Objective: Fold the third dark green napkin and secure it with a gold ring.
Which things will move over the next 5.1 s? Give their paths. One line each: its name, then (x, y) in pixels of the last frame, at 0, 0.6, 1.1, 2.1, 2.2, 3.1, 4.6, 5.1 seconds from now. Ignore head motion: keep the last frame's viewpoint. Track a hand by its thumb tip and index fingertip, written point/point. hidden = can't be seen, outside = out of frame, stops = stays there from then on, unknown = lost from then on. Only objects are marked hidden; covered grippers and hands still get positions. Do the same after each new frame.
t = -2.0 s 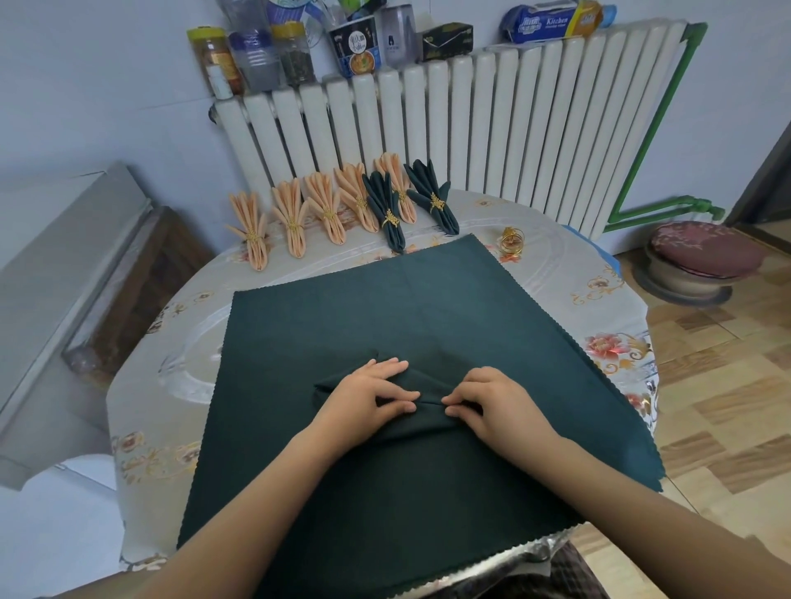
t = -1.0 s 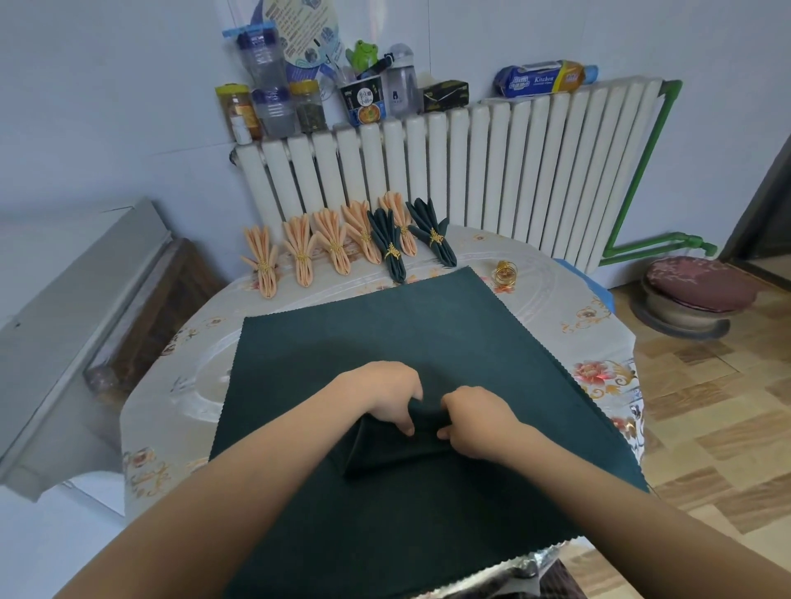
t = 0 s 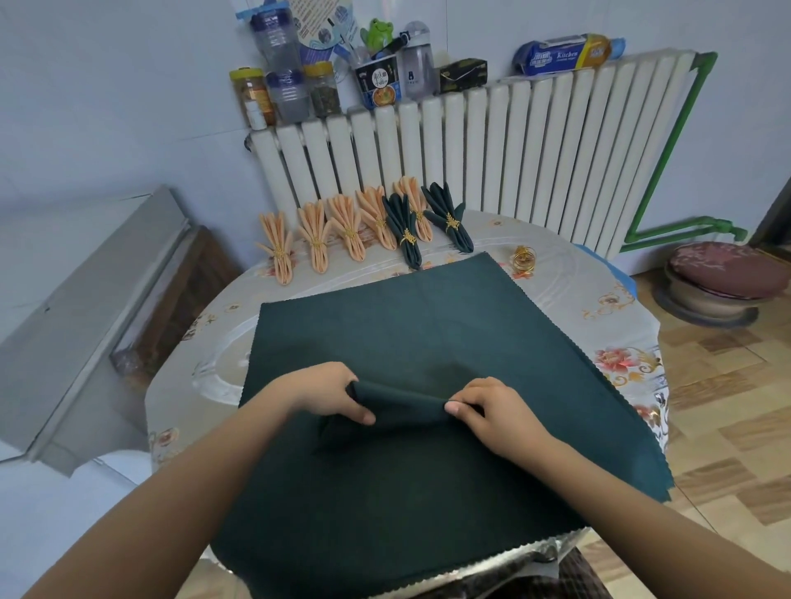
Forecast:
dark green napkin: (402, 406) (401, 406) (419, 410) (431, 367) (439, 353) (437, 283) (417, 355) (419, 412)
gold leaf napkin ring: (523, 261) (523, 261) (523, 261) (523, 261) (523, 261) (520, 253) (443, 351) (420, 423)
left hand: (375, 419)/(355, 413) (379, 401)/(396, 376) (399, 408)/(409, 386) (431, 360)/(426, 350) (438, 342)/(432, 336) (441, 277)/(435, 272) (439, 351)/(442, 346) (401, 389)/(414, 374)
right hand: (447, 400)/(444, 405) (447, 403)/(445, 404) (448, 434)/(456, 420) (459, 383)/(462, 375) (464, 364)/(466, 355) (512, 261)/(538, 251) (436, 375)/(428, 328) (403, 401)/(418, 361)

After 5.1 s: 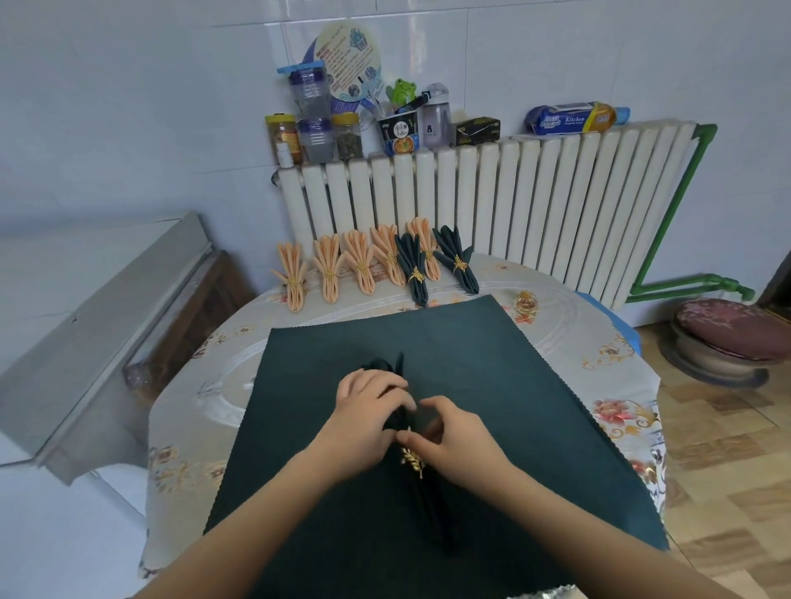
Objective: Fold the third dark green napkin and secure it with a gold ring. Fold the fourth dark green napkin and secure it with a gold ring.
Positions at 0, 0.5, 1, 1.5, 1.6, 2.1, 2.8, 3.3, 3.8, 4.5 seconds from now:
dark green napkin: (413, 447) (408, 451) (383, 345) (383, 279) (382, 277) (381, 281) (380, 274) stops
dark green napkin: (451, 383) (451, 383) (451, 383) (451, 383) (451, 383) (451, 383) (451, 383) (451, 383) (451, 383) (411, 456)
gold leaf napkin ring: (413, 458) (410, 453) (384, 352) (383, 283) stops
left hand: (397, 423)/(411, 409) (391, 426)/(391, 436) (365, 343)/(368, 347) (371, 278)/(373, 281) (371, 274)/(373, 279) (369, 279)/(371, 279) (381, 277)/(384, 284) (393, 438)/(387, 438) (379, 572)/(365, 521) (397, 592)/(385, 557)
right hand: (398, 435)/(416, 396) (409, 429)/(409, 435) (395, 343)/(396, 346) (392, 275)/(392, 279) (391, 271)/(391, 277) (392, 271)/(397, 275) (406, 283)/(398, 288) (444, 413)/(440, 406) (493, 562)/(485, 511) (487, 524)/(500, 523)

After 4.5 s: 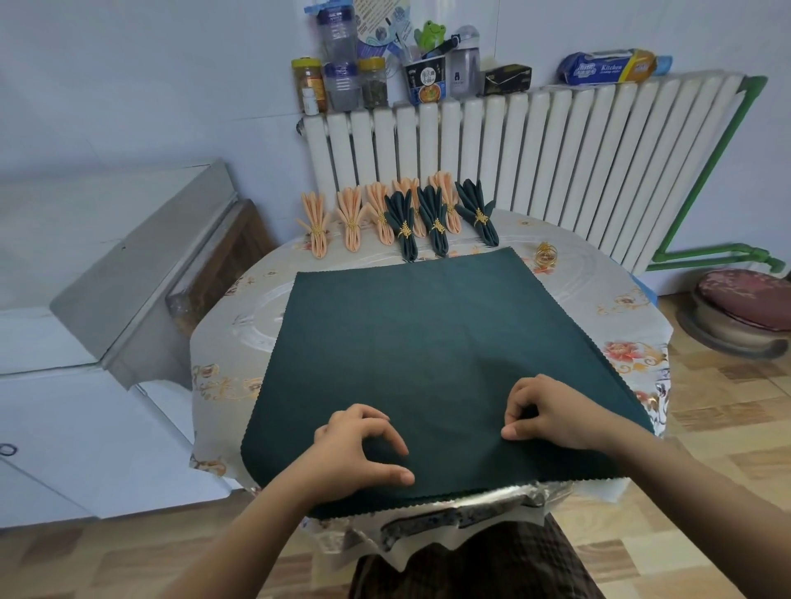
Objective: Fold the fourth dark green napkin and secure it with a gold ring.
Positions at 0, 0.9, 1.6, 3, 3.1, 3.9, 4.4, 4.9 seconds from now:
dark green napkin: (433, 371) (431, 363) (424, 379) (415, 317) (415, 320) (435, 323) (414, 327) (418, 325)
left hand: (417, 477)/(407, 453) (404, 454)/(406, 455) (360, 344)/(353, 354) (404, 326)/(402, 303) (418, 336)/(409, 315) (419, 347)/(412, 319) (331, 360)/(327, 331) (313, 297)/(319, 286)
right hand: (498, 435)/(510, 433) (485, 436)/(489, 442) (472, 328)/(481, 333) (415, 314)/(409, 301) (416, 327)/(412, 312) (467, 331)/(466, 305) (440, 345)/(440, 319) (383, 356)/(382, 349)

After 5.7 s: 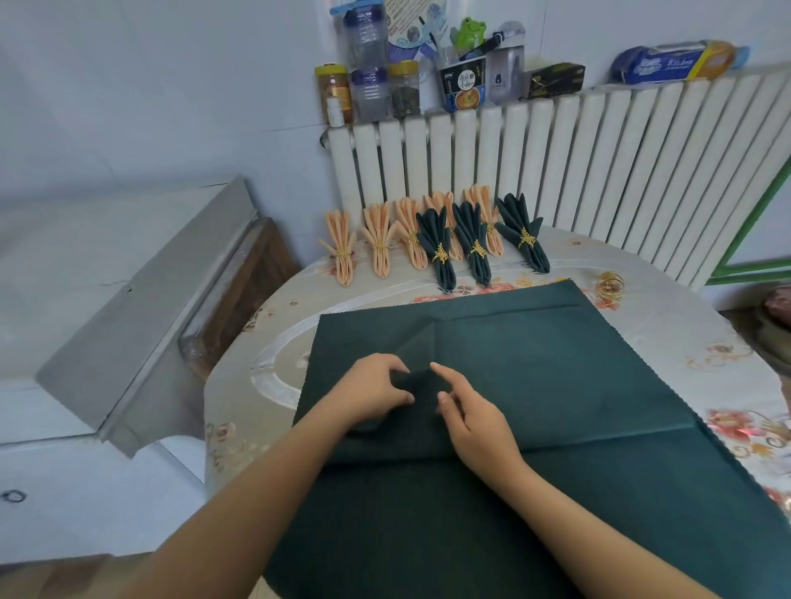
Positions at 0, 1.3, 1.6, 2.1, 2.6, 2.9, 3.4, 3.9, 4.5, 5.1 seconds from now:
dark green napkin: (470, 383) (467, 384) (477, 389) (483, 383) (484, 392) (484, 389) (483, 396) (476, 400) (480, 403) (478, 393)
left hand: (414, 394)/(410, 375) (392, 426)/(383, 388) (435, 401)/(433, 368) (448, 354)/(442, 328) (449, 351)/(443, 324) (446, 350)/(440, 323) (450, 349)/(445, 326) (473, 364)/(461, 329) (473, 367)/(467, 338) (425, 466)/(426, 458)
right hand: (441, 394)/(429, 364) (456, 442)/(457, 432) (465, 445)/(464, 441) (467, 435)/(462, 428) (534, 316)/(537, 301) (558, 311)/(563, 299) (506, 390)/(508, 381) (486, 422)/(486, 426) (473, 452)/(467, 440) (482, 439)/(490, 449)

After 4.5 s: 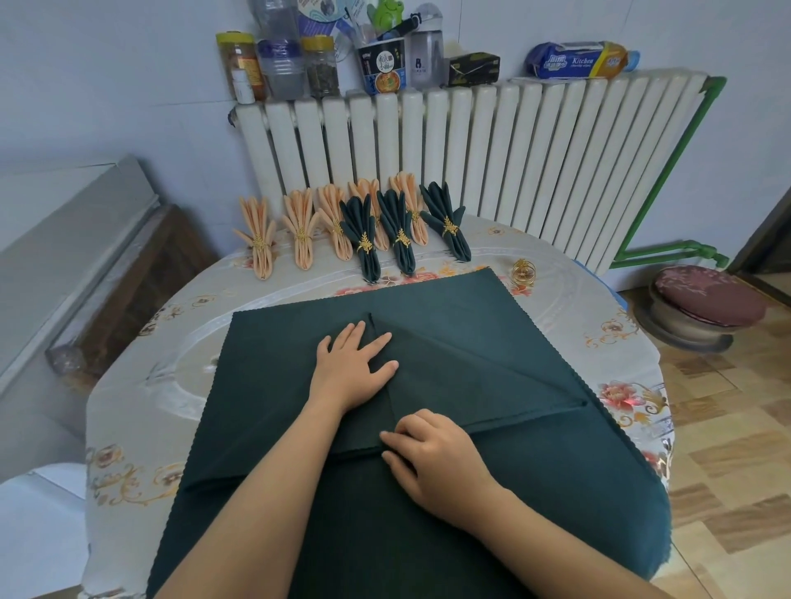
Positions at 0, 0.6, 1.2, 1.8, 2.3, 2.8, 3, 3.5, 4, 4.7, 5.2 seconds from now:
dark green napkin: (398, 395) (393, 387) (391, 385) (398, 377) (395, 381) (403, 374) (400, 379) (405, 377) (402, 390) (386, 383) (383, 385)
left hand: (393, 358)/(388, 329) (339, 467)/(339, 459) (333, 376)/(345, 387) (370, 354)/(356, 322) (371, 347)/(367, 321) (385, 419)/(404, 400) (401, 430)/(409, 415) (429, 426)/(412, 422) (406, 450)/(387, 464) (397, 429)/(404, 396) (389, 419)/(402, 400)
right hand: (387, 447)/(383, 434) (395, 433)/(405, 441) (376, 444)/(392, 448) (390, 430)/(386, 422) (391, 430)/(388, 429) (397, 443)/(396, 433) (416, 445)/(418, 441) (453, 450)/(457, 439) (471, 329)/(465, 319) (390, 335)/(396, 321) (400, 323)/(409, 326)

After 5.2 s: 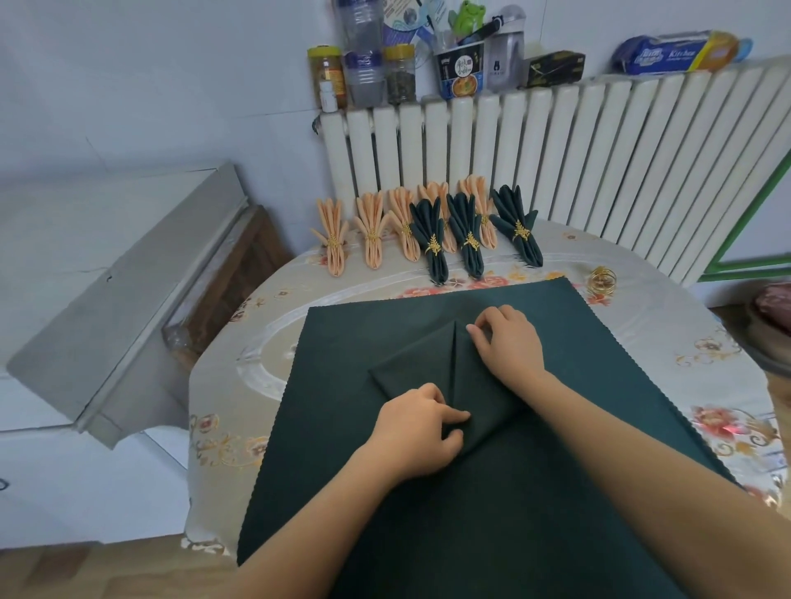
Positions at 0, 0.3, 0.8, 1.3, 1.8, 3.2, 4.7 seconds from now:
dark green napkin: (454, 385) (453, 384) (463, 395) (474, 424) (479, 426) (485, 419) (496, 428)
left hand: (461, 419)/(473, 402) (436, 411)/(467, 410) (475, 428)/(488, 419) (523, 437)/(521, 422) (475, 474)/(481, 423) (453, 409)/(463, 405) (481, 426)/(486, 422)
right hand: (472, 325)/(481, 329) (447, 474)/(448, 456) (500, 457)/(503, 463) (555, 474)/(541, 457) (547, 459)/(552, 463) (514, 425)/(524, 422) (531, 466)/(540, 461)

